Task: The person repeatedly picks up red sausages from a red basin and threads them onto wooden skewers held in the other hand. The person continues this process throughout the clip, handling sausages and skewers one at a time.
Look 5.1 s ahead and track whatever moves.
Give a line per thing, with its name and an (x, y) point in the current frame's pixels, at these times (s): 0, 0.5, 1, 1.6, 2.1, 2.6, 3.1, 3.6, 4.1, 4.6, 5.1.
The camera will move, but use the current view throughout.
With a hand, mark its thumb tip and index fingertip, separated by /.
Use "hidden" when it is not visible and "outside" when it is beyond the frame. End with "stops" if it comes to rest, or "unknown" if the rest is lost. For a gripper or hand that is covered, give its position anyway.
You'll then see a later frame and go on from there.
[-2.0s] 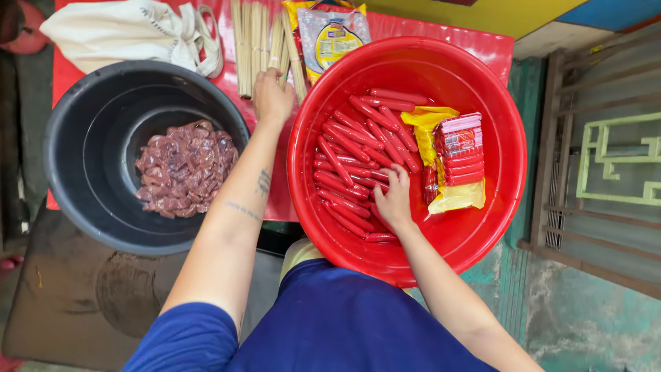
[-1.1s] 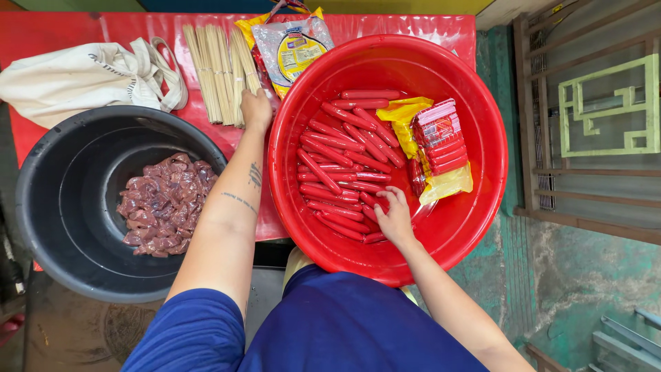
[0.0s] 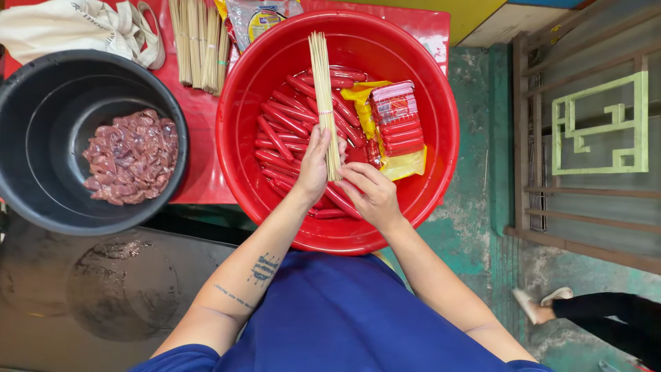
banded bundle of wooden skewers: (325, 106) (343, 118) (354, 121) (365, 138) (369, 163) (378, 165) (379, 167) (378, 164) (383, 163) (386, 182) (373, 144)
loose bunch of wooden skewers: hidden hidden hidden hidden hidden hidden hidden hidden hidden (444, 125) (408, 168)
left hand: (324, 129)/(334, 135) (332, 140)/(348, 144) (340, 140)/(352, 152) (351, 157)/(366, 160) (344, 179)/(352, 196) (349, 186)/(355, 202) (340, 185)/(354, 206) (351, 184)/(356, 197) (365, 181)/(368, 198) (362, 200)/(360, 211) (360, 173)/(361, 177)
right hand: (341, 184)/(342, 170) (351, 194)/(348, 184) (357, 196)/(353, 184) (369, 182)/(366, 174) (419, 114)/(401, 109) (429, 113)/(407, 112) (424, 112)/(407, 115) (422, 110)/(410, 116) (423, 109)/(416, 113) (481, 95)/(482, 97) (415, 113)/(403, 123)

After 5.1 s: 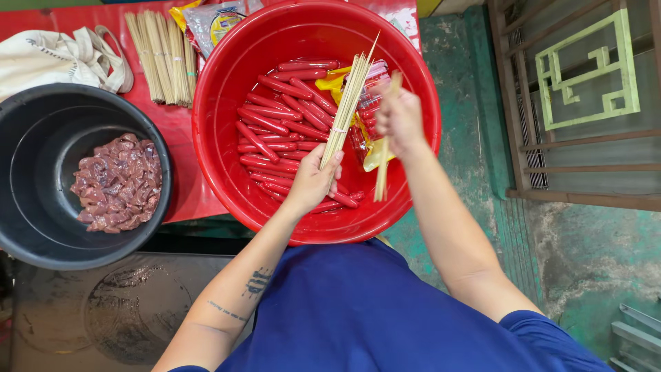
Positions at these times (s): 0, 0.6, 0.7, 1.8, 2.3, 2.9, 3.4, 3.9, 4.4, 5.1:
banded bundle of wooden skewers: (344, 119) (351, 125) (351, 126) (356, 142) (346, 148) (189, 164) (202, 166) (198, 168) (204, 182) (204, 182)
loose bunch of wooden skewers: (387, 139) (375, 139) (376, 138) (389, 129) (409, 104) (395, 132) (385, 134) (361, 146) (342, 159) (338, 176)
left hand: (340, 153)/(343, 157) (339, 152)/(346, 164) (339, 155)/(343, 165) (339, 176)/(336, 179) (334, 180)/(330, 182) (209, 199)/(197, 189) (217, 193)/(198, 186) (213, 189)/(210, 187) (348, 168)/(347, 156) (348, 183)/(349, 188)
right hand: (384, 83)/(375, 95) (370, 95)/(368, 101) (371, 95)/(371, 102) (408, 76)/(397, 87) (442, 72)/(425, 79) (414, 96)/(403, 107) (399, 97)/(390, 110) (371, 112)/(365, 122) (349, 130)/(339, 138) (350, 114)/(338, 107)

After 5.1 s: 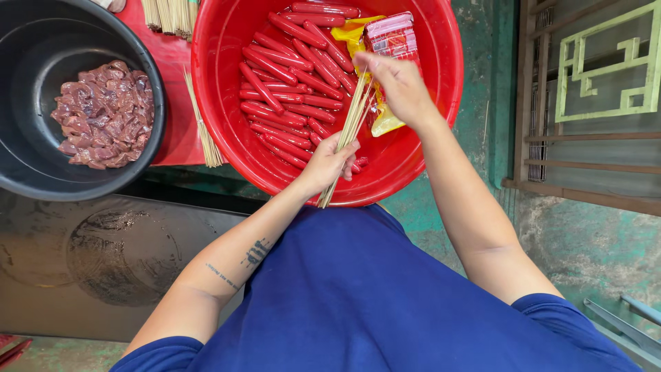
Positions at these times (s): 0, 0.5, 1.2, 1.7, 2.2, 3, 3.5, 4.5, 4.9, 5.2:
loose bunch of wooden skewers: (348, 134) (299, 129) (296, 125) (326, 122) (328, 121) (329, 119) (332, 120) (336, 117) (341, 118) (342, 116)
red sausage: (336, 151) (336, 151) (334, 149) (421, 42) (439, 28) (419, 44) (423, 51) (403, 75) (402, 79) (398, 80)
single wooden skewer: hidden (313, 103) (315, 92) (367, 102) (376, 99) (371, 103) (377, 106) (370, 116) (371, 119) (367, 122)
left hand: (357, 142)/(357, 148) (308, 133)/(313, 131) (310, 130)/(313, 119) (340, 134)/(346, 128) (343, 133)/(348, 127) (345, 130)/(350, 123) (349, 133)/(354, 126) (353, 131)/(357, 128) stops
right hand: (372, 64)/(359, 56) (372, 88)/(367, 83) (345, 164)/(347, 157) (409, 59)/(408, 44) (424, 46)/(423, 34) (397, 71)/(403, 45) (439, 35)/(430, 25) (437, 45)/(418, 43) stops

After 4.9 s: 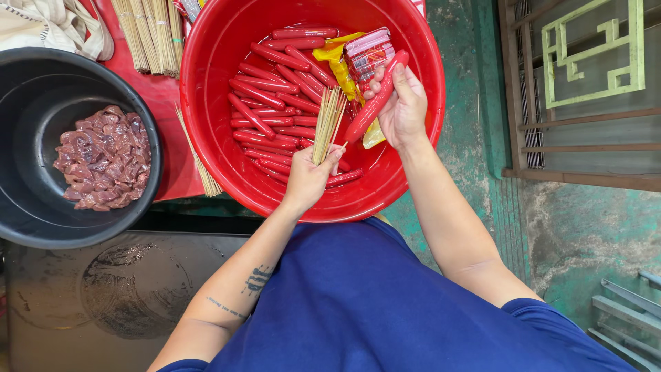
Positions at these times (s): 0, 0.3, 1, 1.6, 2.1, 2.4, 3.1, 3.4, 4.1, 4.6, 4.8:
loose bunch of wooden skewers: (323, 139) (324, 138) (316, 144) (317, 142) (321, 141) (324, 138) (294, 140) (292, 133) (287, 133) (297, 128) (305, 131)
red sausage: (376, 98) (372, 99) (365, 97) (361, 103) (371, 98) (370, 98) (376, 143) (370, 144) stops
red sausage: hidden hidden hidden hidden hidden hidden (327, 155) (327, 155) (320, 152) (348, 100) (380, 49)
single wooden skewer: (344, 146) (339, 148) (332, 145) (332, 149) (337, 146) (337, 146) (435, 159) (415, 154) (400, 151) stops
left hand: (339, 151)/(344, 149) (340, 150)/(343, 151) (332, 155)/(336, 159) (335, 152)/(338, 155) (338, 151)/(344, 153) (341, 151)/(347, 152) (301, 146)/(301, 145) (305, 143)/(306, 138) (304, 140)/(304, 136) (312, 141)/(314, 136) (321, 145)/(322, 140)
right hand: (400, 63)/(387, 64) (401, 64)/(387, 64) (392, 67)/(378, 66) (384, 75)/(371, 74) (397, 66)/(382, 67) (394, 68)/(380, 68) (365, 146)/(364, 130) (365, 147)/(367, 141) (336, 161)/(337, 153) (353, 115)/(348, 114) (375, 61)/(369, 59)

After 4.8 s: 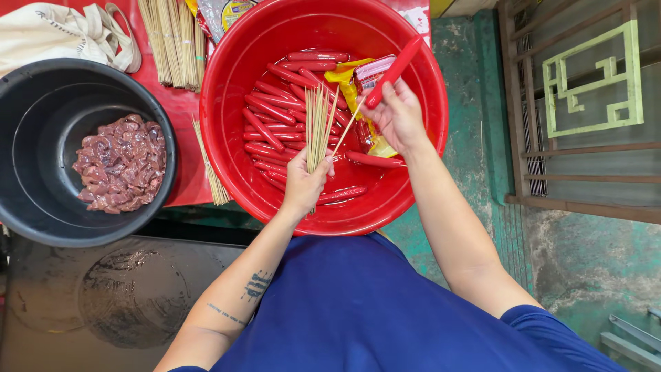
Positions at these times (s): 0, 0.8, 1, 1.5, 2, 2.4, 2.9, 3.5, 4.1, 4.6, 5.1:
loose bunch of wooden skewers: (316, 145) (321, 147) (325, 146) (326, 144) (327, 147) (326, 149) (326, 144) (332, 144) (331, 146) (341, 151) (340, 152)
red sausage: (393, 72) (401, 58) (413, 58) (416, 59) (408, 65) (418, 61) (419, 59) (417, 63) (410, 64) (431, 70) (425, 68)
left hand: (331, 158)/(332, 154) (335, 160)/(337, 155) (337, 159)/(340, 153) (340, 157)/(344, 152) (341, 159)/(344, 155) (339, 161)/(343, 156) (338, 156)/(341, 153) (344, 157)/(348, 153) (344, 159)/(347, 156) (350, 164)/(354, 162) (349, 166)/(353, 164)
right hand: (386, 83)/(380, 80) (392, 73)/(386, 67) (406, 67)/(395, 64) (403, 69)/(396, 63) (393, 82)/(390, 71) (403, 75)/(399, 66) (403, 76)/(399, 65) (399, 83)/(397, 71) (392, 91)/(389, 77) (437, 52)/(418, 76) (417, 60)/(410, 84)

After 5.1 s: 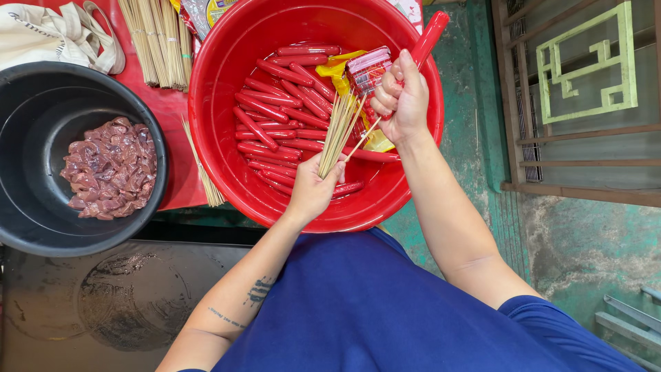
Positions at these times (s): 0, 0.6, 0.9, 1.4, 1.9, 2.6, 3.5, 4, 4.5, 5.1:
loose bunch of wooden skewers: (334, 150) (307, 150) (285, 140) (325, 156) (324, 156) (325, 153) (337, 141) (334, 141) (341, 142) (342, 156)
red sausage: (415, 62) (394, 61) (385, 86) (399, 77) (403, 68) (398, 71) (405, 68) (389, 86) (389, 93) (388, 104)
left hand: (343, 164)/(347, 162) (320, 163)/(323, 159) (301, 153)/(302, 149) (335, 171)/(337, 166) (334, 169)/(338, 165) (337, 166)/(341, 160) (351, 156)/(354, 152) (348, 154)/(351, 150) (353, 162)/(359, 159) (352, 170)/(356, 171)
right hand: (408, 53)/(402, 77) (392, 77)/(393, 62) (393, 79)/(395, 61) (416, 55)/(400, 63) (421, 47)/(402, 56) (412, 53)/(395, 62) (416, 53)/(399, 63) (398, 70)/(383, 82) (429, 48)/(400, 52) (420, 66)/(399, 70)

